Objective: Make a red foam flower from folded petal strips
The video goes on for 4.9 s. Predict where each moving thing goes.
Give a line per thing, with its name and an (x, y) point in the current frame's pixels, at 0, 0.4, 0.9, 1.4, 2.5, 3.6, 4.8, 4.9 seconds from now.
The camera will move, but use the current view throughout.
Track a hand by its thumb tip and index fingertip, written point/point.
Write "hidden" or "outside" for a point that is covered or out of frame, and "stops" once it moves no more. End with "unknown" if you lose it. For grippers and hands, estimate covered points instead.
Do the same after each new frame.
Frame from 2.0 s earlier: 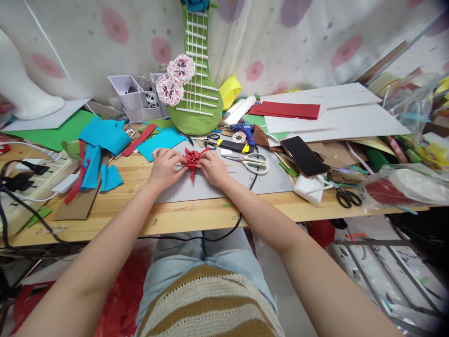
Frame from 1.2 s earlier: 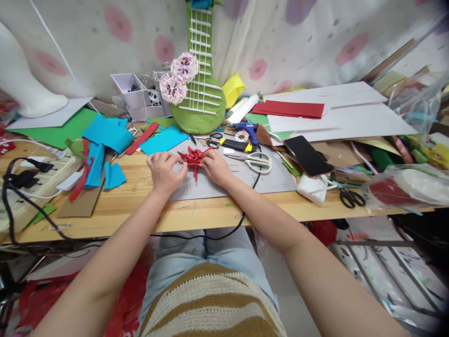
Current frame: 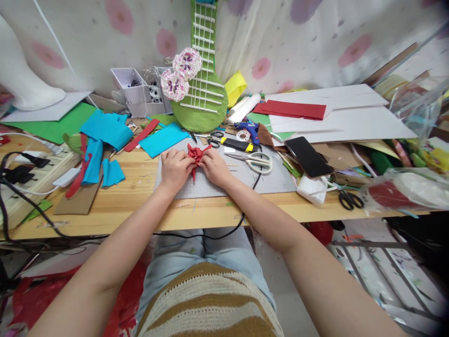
left hand: (196, 162)/(195, 164) (196, 166)/(194, 165) (195, 164)/(193, 169) (192, 165)/(189, 168) (185, 159)/(183, 162) (164, 156)/(156, 144) (190, 172)/(193, 163) (190, 174)/(192, 161)

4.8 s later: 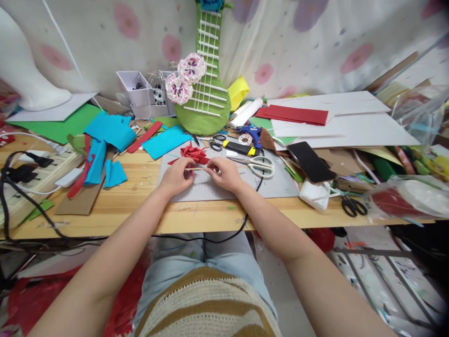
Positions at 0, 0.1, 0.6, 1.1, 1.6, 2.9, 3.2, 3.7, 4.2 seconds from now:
thin wooden stick: (196, 168) (197, 170) (196, 173) (195, 172) (205, 164) (188, 170) stops
left hand: (192, 175)/(195, 166) (192, 177)/(194, 164) (191, 177)/(193, 174) (185, 178)/(189, 174) (184, 170)/(184, 166) (180, 178)/(185, 161) (187, 175)/(190, 171) (186, 174)/(185, 168) (188, 174)/(186, 166)
right hand: (206, 170)/(207, 169) (204, 171)/(206, 171) (200, 175)/(200, 174) (200, 175)/(201, 175) (206, 166)/(208, 166) (198, 172)/(194, 172) stops

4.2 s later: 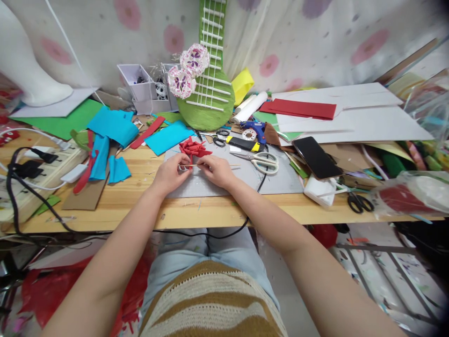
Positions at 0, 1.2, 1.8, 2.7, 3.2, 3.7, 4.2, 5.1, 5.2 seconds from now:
left hand: (191, 170)/(189, 162) (193, 172)/(195, 166) (191, 169)/(191, 167) (190, 168)/(191, 167) (189, 168)/(191, 167) (188, 165)/(190, 165) (192, 160)/(192, 158) stops
right hand: (201, 166)/(197, 167) (194, 170)/(194, 169) (198, 166)/(196, 165) (193, 170)/(194, 168) (192, 169)/(193, 168) (191, 165)/(193, 166) (195, 160)/(197, 163) stops

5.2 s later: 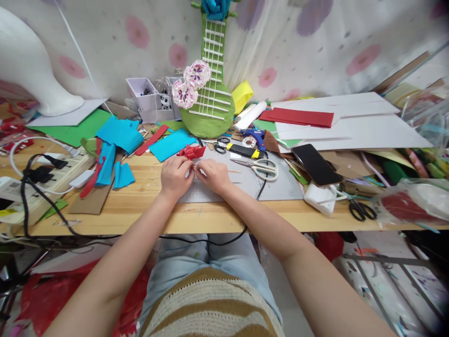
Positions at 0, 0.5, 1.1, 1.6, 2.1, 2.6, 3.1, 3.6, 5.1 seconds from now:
thin wooden stick: (195, 164) (194, 165) (192, 171) (189, 173) (191, 174) (192, 172) (189, 171) (187, 171) (198, 171)
left hand: (192, 167)/(194, 165) (191, 169)/(191, 168) (189, 172)/(189, 171) (190, 174)/(188, 172) (190, 171)/(187, 174) (189, 172)/(187, 173) (189, 173)/(187, 172) (189, 172)/(186, 171) (194, 171)/(193, 174)

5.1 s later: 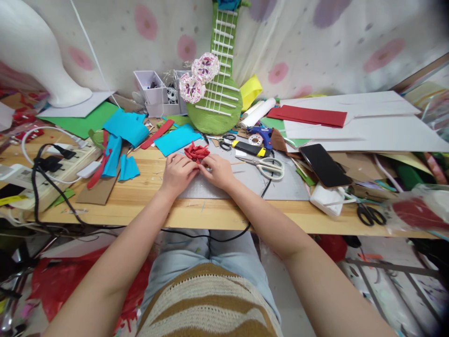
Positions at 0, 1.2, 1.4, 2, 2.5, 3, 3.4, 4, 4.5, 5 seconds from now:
red foam flower: (196, 154) (195, 154) (195, 154) (194, 154) (194, 154) (195, 155) (194, 155) (194, 155) (187, 152) (193, 153)
thin wooden stick: (203, 167) (201, 166) (201, 167) (200, 168) (199, 168) hidden hidden hidden (198, 150) (207, 153)
left hand: (198, 167)/(197, 169) (199, 167)/(193, 167) (198, 167)/(193, 167) (198, 167)/(192, 167) (196, 166)/(191, 166) (197, 168)/(191, 168) (197, 168)/(191, 167) (194, 167)/(189, 169) (190, 161)/(182, 165) (195, 164)/(188, 167)

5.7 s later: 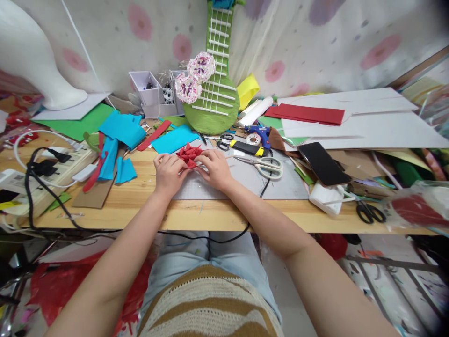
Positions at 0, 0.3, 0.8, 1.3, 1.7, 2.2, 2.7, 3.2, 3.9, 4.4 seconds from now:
red foam flower: (189, 156) (192, 157) (191, 157) (191, 158) (191, 159) (193, 159) (194, 160) (194, 160) stops
right hand: (194, 167)/(195, 162) (194, 169)/(194, 169) (196, 168)/(195, 169) (195, 167)/(195, 167) (195, 169)/(196, 167) (197, 167)/(198, 169) stops

